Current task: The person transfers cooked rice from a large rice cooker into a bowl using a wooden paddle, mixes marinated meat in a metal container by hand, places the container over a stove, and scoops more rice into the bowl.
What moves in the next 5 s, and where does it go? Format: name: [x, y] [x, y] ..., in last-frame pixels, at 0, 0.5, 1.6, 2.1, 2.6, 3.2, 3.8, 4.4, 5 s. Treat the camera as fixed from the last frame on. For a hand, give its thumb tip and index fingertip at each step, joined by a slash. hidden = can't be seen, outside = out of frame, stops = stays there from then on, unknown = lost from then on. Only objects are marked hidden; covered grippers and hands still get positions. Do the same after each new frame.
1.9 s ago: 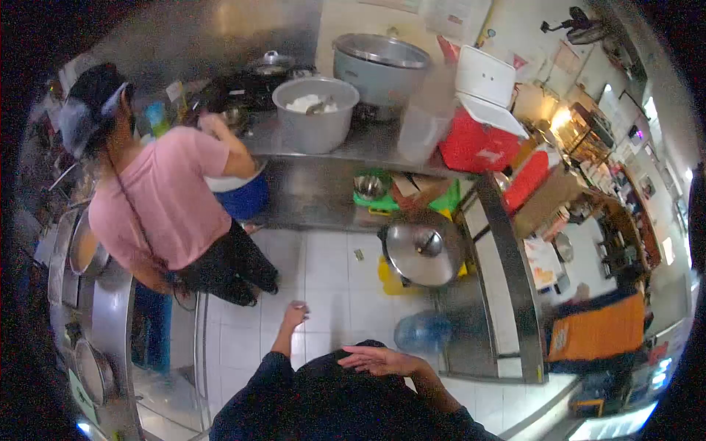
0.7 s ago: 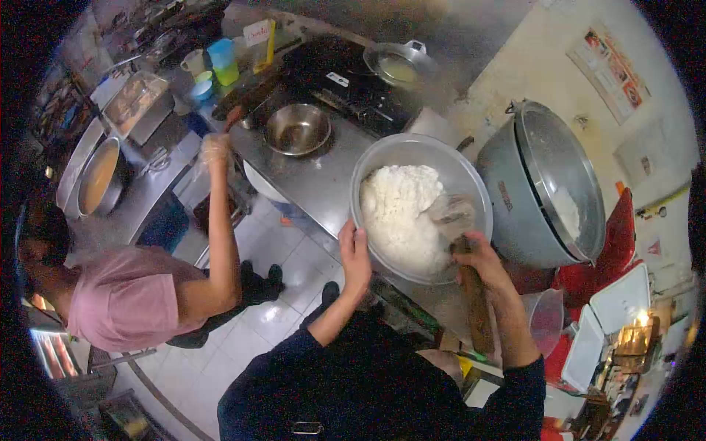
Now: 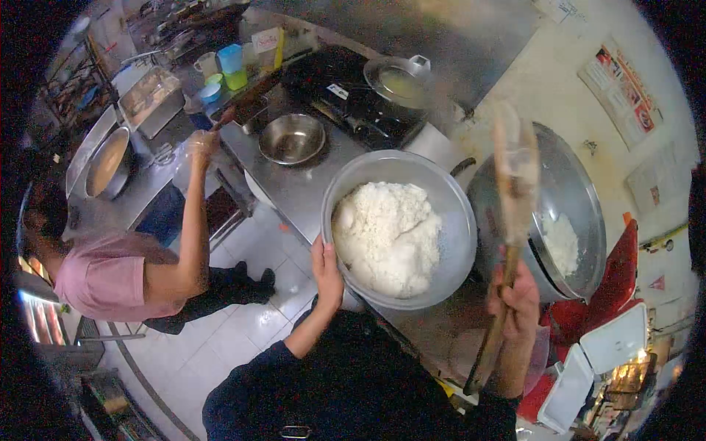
gray plastic bowl of rice: [399, 229] [392, 222] [368, 207] [329, 194] [312, 203] [259, 241] [437, 230] [425, 226] [421, 209]
plastic-wrapped wooden rice paddle: [512, 245] [563, 265] [585, 249] [592, 239] [584, 241] [574, 258] [622, 248] [619, 214] [566, 180]
left hand: [329, 244]/[325, 230] [328, 237]/[327, 226] [327, 238]/[326, 227] [327, 237]/[326, 226] [329, 238]/[327, 228] [329, 238]/[324, 226] [318, 221]/[317, 212] [317, 207]/[322, 205] [320, 205]/[322, 207]
right hand: [509, 292]/[508, 247] [576, 275]/[564, 264] [598, 259]/[592, 253] [595, 252]/[594, 248] [588, 254]/[594, 245] [585, 256]/[588, 248] [609, 257]/[613, 260] [603, 250]/[605, 255] [554, 220]/[571, 226]

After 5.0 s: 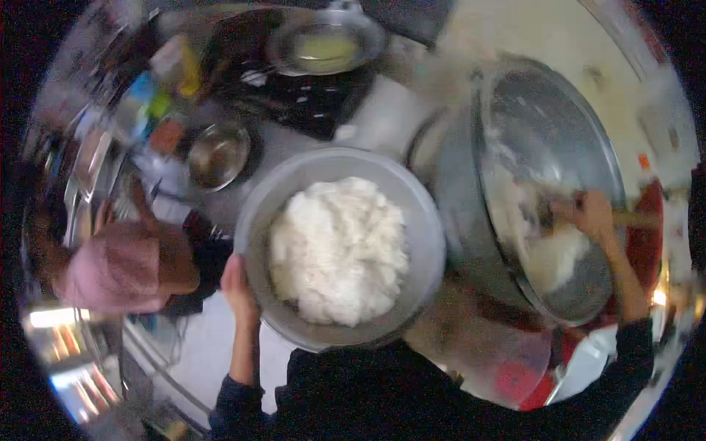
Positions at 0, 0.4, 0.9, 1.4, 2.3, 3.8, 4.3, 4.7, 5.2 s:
plastic-wrapped wooden rice paddle: [579, 213] [570, 237] [583, 233] [578, 219] [603, 215] [580, 195] [560, 173] [572, 188] [585, 187]
left hand: [234, 260]/[243, 253] [233, 258]/[249, 256] [235, 259]/[248, 250] [236, 259]/[247, 249] [234, 258]/[246, 249] [233, 251]/[244, 242] [239, 254]/[249, 242] [237, 251]/[248, 246] [235, 248]/[245, 237]
right hand: [557, 208]/[582, 211] [540, 222]/[562, 231] [558, 219]/[568, 229] [564, 200]/[571, 214] [607, 208]/[620, 227] [554, 195]/[572, 193] [528, 174]/[549, 174] [551, 183]/[565, 182] [579, 179]/[585, 183]

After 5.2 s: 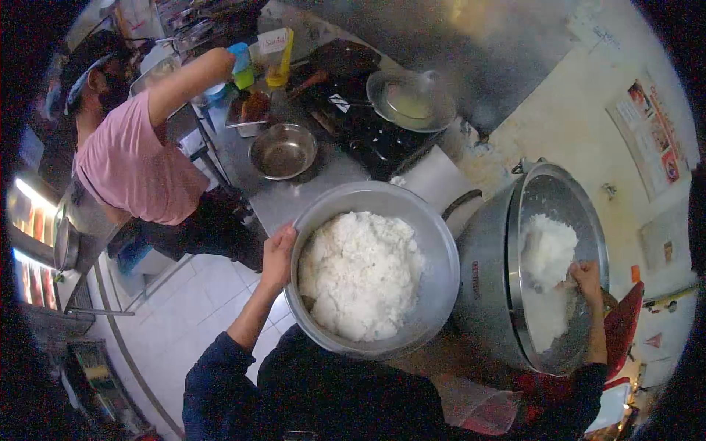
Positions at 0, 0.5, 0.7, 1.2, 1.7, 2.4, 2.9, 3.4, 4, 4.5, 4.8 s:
plastic-wrapped wooden rice paddle: [576, 276] [588, 269] [589, 278] [559, 251] [623, 268] [597, 289] [579, 282] [555, 269] [569, 275] [586, 268] [595, 254]
left hand: [290, 230]/[299, 226] [291, 231]/[298, 227] [290, 234]/[297, 230] [294, 233]/[298, 229] [291, 234]/[296, 229] [283, 236]/[285, 227] [288, 237]/[295, 232] stops
right hand: [572, 268]/[576, 273] [579, 271]/[581, 274] [584, 269]/[583, 271] [551, 248]/[570, 252] [609, 252]/[629, 270] [591, 290]/[597, 283] [557, 284]/[572, 283] [534, 265]/[552, 269] [552, 267]/[565, 276] [581, 261]/[582, 271] [587, 251]/[588, 256]

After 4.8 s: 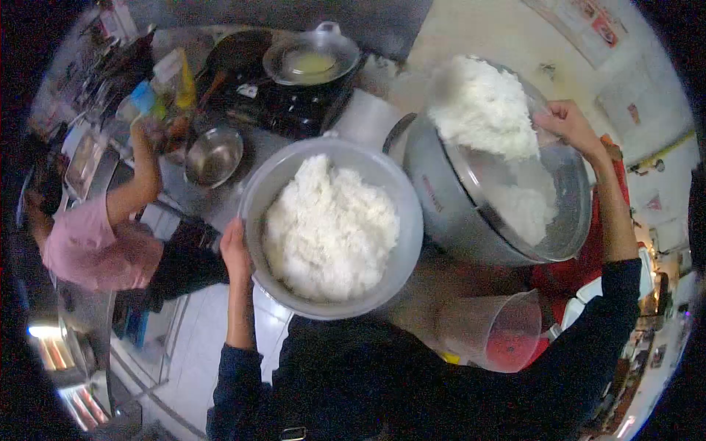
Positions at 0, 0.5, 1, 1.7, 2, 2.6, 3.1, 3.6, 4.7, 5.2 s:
plastic-wrapped wooden rice paddle: [545, 121] [534, 128] [558, 147] [513, 145] [528, 154] [535, 113] [607, 103] [600, 188] [519, 150] [529, 164]
right hand: [534, 120]/[539, 127] [510, 129]/[541, 114] [535, 145]/[549, 141] [487, 150]/[498, 142] [508, 150]/[524, 154] [519, 101]/[544, 115] [591, 94]/[614, 101] [580, 195]/[591, 186] [490, 151]/[509, 155] [507, 163]/[517, 164]

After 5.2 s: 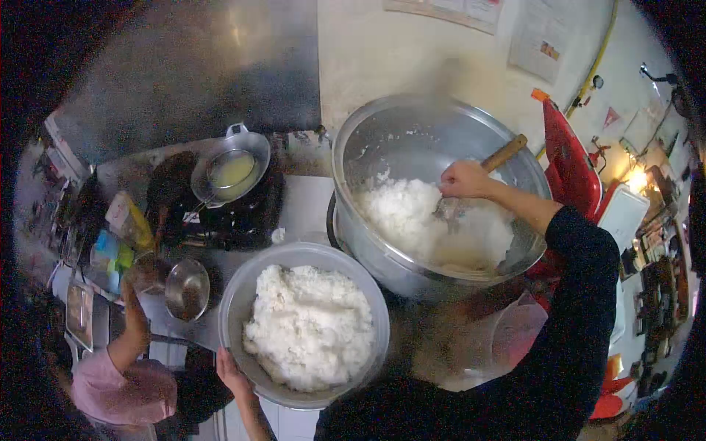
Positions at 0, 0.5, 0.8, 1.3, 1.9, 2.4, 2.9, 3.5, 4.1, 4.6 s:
plastic-wrapped wooden rice paddle: [463, 180] [475, 157] [487, 147] [369, 226] [505, 117] [532, 154] [505, 148] [536, 129] [512, 137] [520, 150]
right hand: [441, 192]/[453, 186] [470, 156]/[477, 158] [477, 143]/[488, 146] [353, 245]/[370, 220] [487, 117]/[518, 99] [518, 148]/[522, 138] [491, 143]/[496, 137] [518, 140]/[521, 136] [500, 147]/[502, 144] [508, 152]/[513, 144]

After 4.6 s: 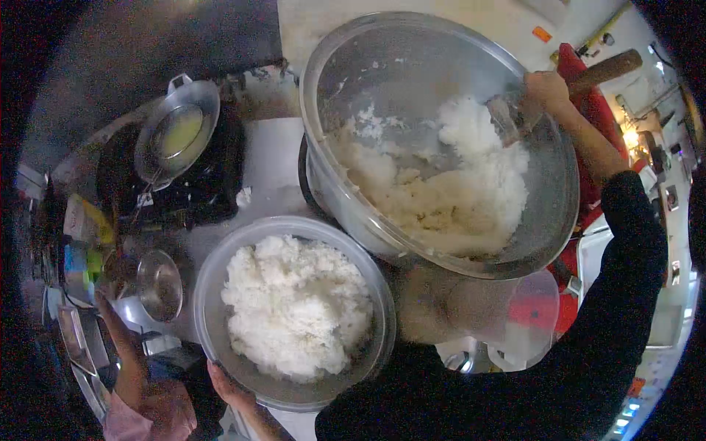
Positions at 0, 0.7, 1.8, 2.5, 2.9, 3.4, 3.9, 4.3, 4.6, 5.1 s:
gray plastic bowl of rice: [295, 314] [294, 314] [292, 317] [290, 339] [290, 316] [289, 309] [293, 311] stops
plastic-wrapped wooden rice paddle: [543, 97] [449, 83] [496, 130] [344, 258] [600, 210] [601, 124] [554, 109] [544, 107] [543, 117] [501, 148]
left hand: [214, 369]/[212, 352] [214, 368]/[215, 354] [214, 365]/[213, 353] [222, 385]/[225, 367] [214, 373]/[218, 358] [208, 350]/[203, 338] [206, 352]/[203, 341] stops
right hand: [529, 96]/[535, 88] [424, 99]/[443, 83] [484, 126]/[494, 126] [326, 298]/[352, 225] [539, 266]/[611, 150] [585, 135]/[589, 125] [530, 138]/[537, 114] [524, 145]/[533, 114] [517, 152]/[524, 127] [485, 167]/[487, 165]

